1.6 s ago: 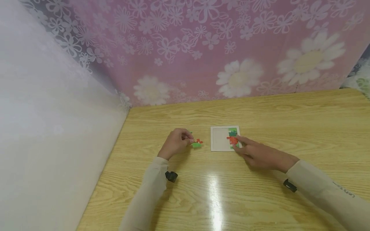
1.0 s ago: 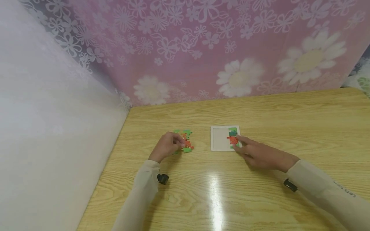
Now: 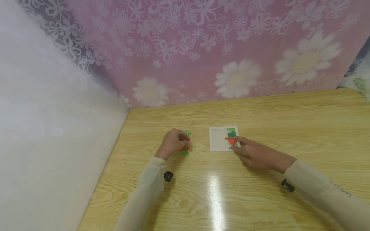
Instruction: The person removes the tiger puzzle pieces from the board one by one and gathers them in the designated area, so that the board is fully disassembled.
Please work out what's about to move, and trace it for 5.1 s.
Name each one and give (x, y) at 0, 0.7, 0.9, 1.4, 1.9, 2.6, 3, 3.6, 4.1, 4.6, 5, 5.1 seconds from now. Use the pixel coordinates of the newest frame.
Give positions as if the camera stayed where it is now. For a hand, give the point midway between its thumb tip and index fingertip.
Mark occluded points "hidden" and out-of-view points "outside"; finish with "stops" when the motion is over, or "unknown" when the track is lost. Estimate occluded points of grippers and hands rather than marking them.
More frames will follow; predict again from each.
green and teal puzzle corner piece: (231, 132) (231, 132) (231, 132) (231, 132) (232, 133) (230, 129) (219, 129) (199, 132) (197, 133) stops
left hand: (194, 142) (228, 134) (232, 135) (233, 135) (234, 135) (232, 130) (221, 131) (202, 134) (199, 135) (206, 133) (224, 137) (229, 138)

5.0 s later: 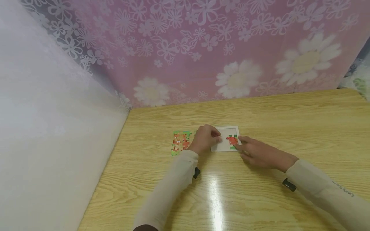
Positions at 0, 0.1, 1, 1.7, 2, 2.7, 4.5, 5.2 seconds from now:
mostly orange puzzle piece: (232, 139) (232, 139) (232, 139) (233, 138) (233, 138) (225, 136) (196, 140) (196, 141)
left hand: (225, 137) (229, 138) (233, 140) (234, 138) (233, 136) (226, 133) (197, 138) (217, 139)

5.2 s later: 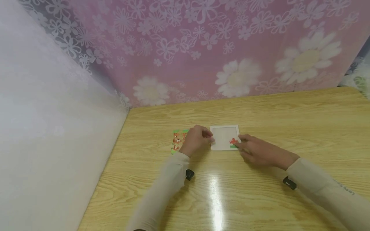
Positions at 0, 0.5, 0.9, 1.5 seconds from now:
left hand: (217, 138) (236, 144) (237, 144) unknown

